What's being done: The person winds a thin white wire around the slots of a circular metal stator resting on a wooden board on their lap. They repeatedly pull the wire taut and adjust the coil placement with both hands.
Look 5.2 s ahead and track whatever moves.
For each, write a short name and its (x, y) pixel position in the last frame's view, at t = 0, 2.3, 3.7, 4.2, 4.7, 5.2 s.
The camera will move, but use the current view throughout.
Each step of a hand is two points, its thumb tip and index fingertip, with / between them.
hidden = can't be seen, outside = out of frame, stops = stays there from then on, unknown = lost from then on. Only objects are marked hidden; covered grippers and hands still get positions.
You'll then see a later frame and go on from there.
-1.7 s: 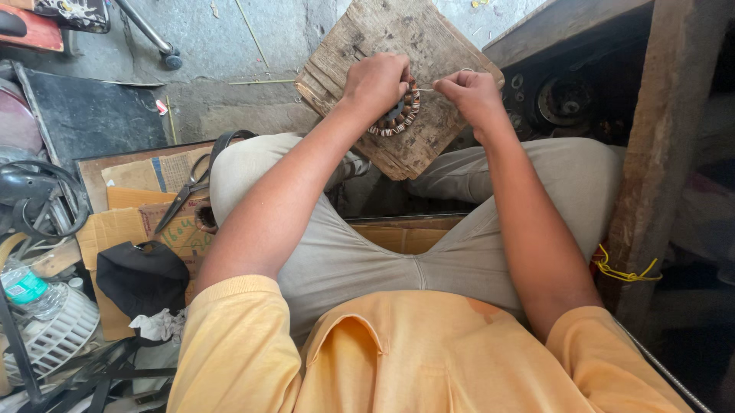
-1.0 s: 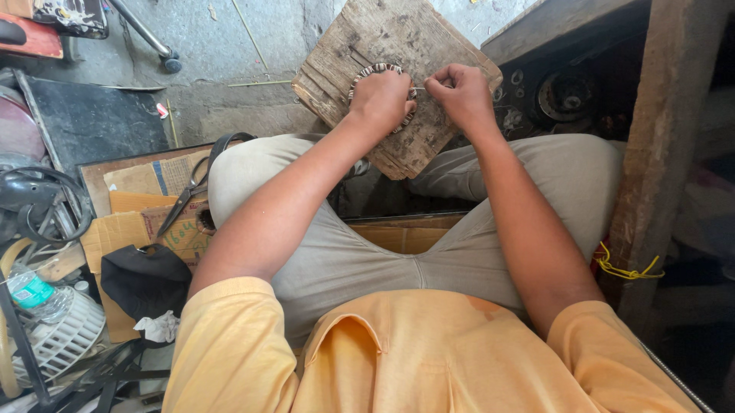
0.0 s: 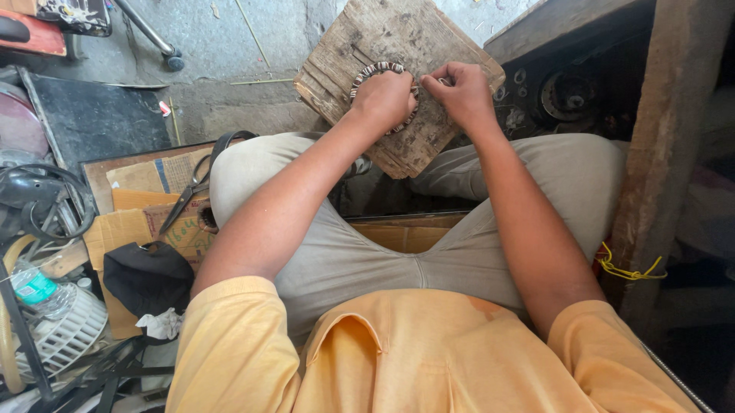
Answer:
thin white wire: (418, 84) (453, 77) (430, 42) (428, 49) stops
circular metal stator with copper coils: (385, 98) (393, 100) (395, 86) stops
left hand: (411, 96)/(402, 90) outside (407, 46)/(402, 50) (407, 49)/(402, 51) stops
right hand: (424, 80)/(432, 84) (490, 31)/(484, 35) (447, 43)/(452, 43) (445, 48)/(451, 49) (445, 48)/(450, 50) (446, 53)/(452, 55)

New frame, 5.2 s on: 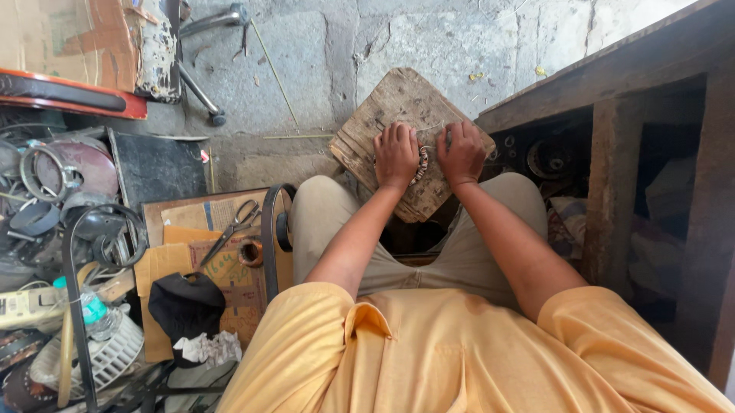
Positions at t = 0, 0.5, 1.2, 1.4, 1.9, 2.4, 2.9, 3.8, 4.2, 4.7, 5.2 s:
thin white wire: (428, 130) (431, 133) (430, 135) (445, 138) (448, 144) (449, 150) (442, 143) (445, 152) (460, 159) stops
left hand: (414, 131)/(409, 131) (415, 133)/(410, 133) (414, 135)/(408, 136) (413, 137)/(409, 137) (415, 139)/(410, 140) (400, 127)/(397, 133) (358, 125)/(356, 126) (358, 153)/(362, 157) (406, 174)/(401, 172) (401, 169)/(394, 170) (397, 165)/(391, 167)
right hand: (444, 132)/(448, 133) (444, 134)/(449, 134) (451, 136)/(457, 136) (473, 132)/(476, 133) (481, 142)/(483, 146) (480, 148)/(484, 150) (481, 149)/(483, 153) (479, 146)/(482, 148) (420, 175)/(416, 156) (413, 172)/(414, 166) (409, 174)/(411, 170)

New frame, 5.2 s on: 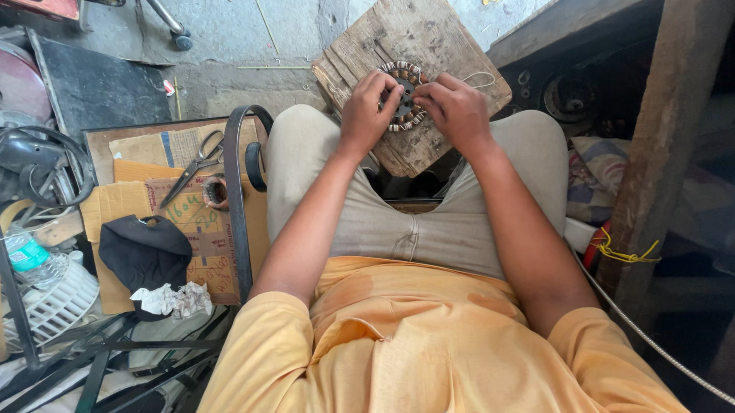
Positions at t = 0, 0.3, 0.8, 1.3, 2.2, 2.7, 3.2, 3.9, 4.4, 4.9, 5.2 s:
thin white wire: (478, 79) (477, 78) (452, 87) (441, 86) stops
left hand: (401, 88)/(393, 90) (402, 90)/(393, 91) (408, 94)/(397, 93) (422, 115)/(407, 83) (420, 113)/(412, 85) (417, 113)/(418, 82) stops
right hand: (415, 99)/(418, 94) (417, 98)/(422, 93) (431, 86)/(433, 82) (447, 69)/(451, 67) (447, 69)/(450, 68) (445, 69)/(448, 67) (447, 69)/(449, 67) (442, 72)/(442, 71) stops

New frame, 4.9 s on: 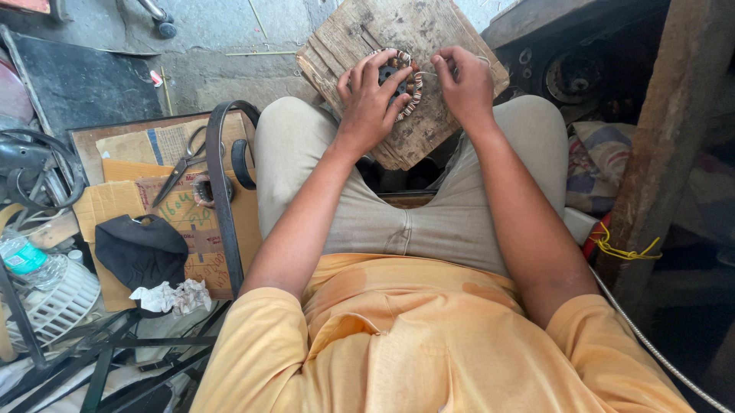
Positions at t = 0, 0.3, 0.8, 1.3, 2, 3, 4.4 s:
thin white wire: (432, 73) (431, 74) (442, 71) (433, 71) (420, 96) (372, 113) (450, 56)
left hand: (409, 99)/(409, 72) (408, 98)/(409, 71) (397, 83)/(392, 73) (407, 77)/(401, 74) (401, 146)/(391, 148) (255, 194)/(263, 197) (366, 49)/(369, 56)
right hand: (435, 56)/(439, 57) (435, 57)/(439, 57) (427, 65)/(429, 62) (425, 67)/(428, 62) (444, 58)/(431, 65) (430, 67)/(420, 63) (505, 21)/(500, 34)

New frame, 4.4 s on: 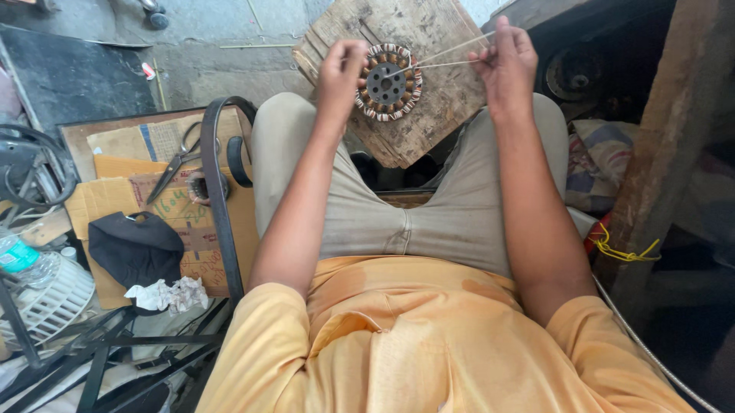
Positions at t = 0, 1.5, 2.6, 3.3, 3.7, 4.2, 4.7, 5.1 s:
thin white wire: (448, 55) (438, 77) (431, 80) (429, 78) (427, 78) (428, 77) (427, 76) (416, 75)
left hand: (364, 47)/(367, 55) (400, 59)/(396, 64) (410, 78)/(404, 73) (408, 76)/(402, 73) (409, 76)/(402, 76) (407, 75)/(400, 74) (410, 77)/(399, 74) (372, 107)/(365, 112)
right hand: (503, 20)/(497, 33) (411, 73)/(412, 62) (437, 52)/(439, 46) (436, 52)/(438, 42) (433, 54)/(435, 49) (437, 54)/(437, 49) (429, 58)/(429, 54) (429, 62)/(422, 45)

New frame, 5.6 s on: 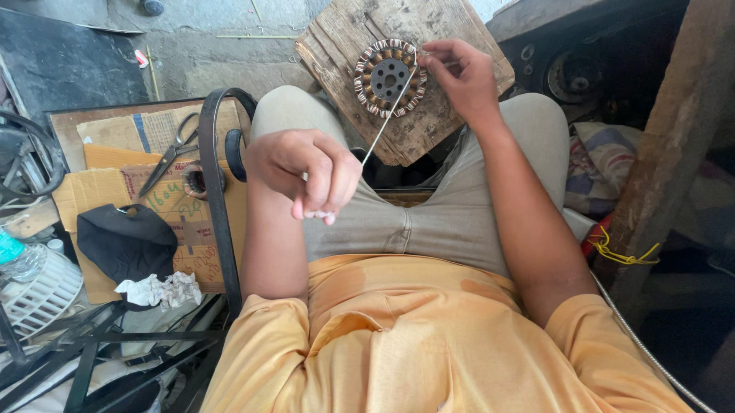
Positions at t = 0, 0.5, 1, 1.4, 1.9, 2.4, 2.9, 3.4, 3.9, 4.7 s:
thin white wire: (389, 115) (373, 128) (449, 61) (438, 65) (440, 67) (431, 63) (433, 65) (432, 62) (431, 62) (433, 70)
left hand: (293, 216)/(301, 209) (242, 225)/(261, 219) (367, 31)/(371, 35) (401, 47)/(388, 57) (405, 42)/(393, 54) (417, 54)/(408, 57) (421, 64)/(407, 52) (413, 55)/(403, 55) (407, 49)/(398, 50) (404, 49)/(396, 49)
right hand: (427, 61)/(425, 48) (418, 72)/(411, 55) (479, 30)/(478, 28) (470, 39)/(473, 25) (423, 63)/(426, 39) (428, 51)/(430, 42) (434, 42)/(440, 38) (435, 39)/(442, 38) (436, 38)/(442, 39) (433, 41)/(438, 44)

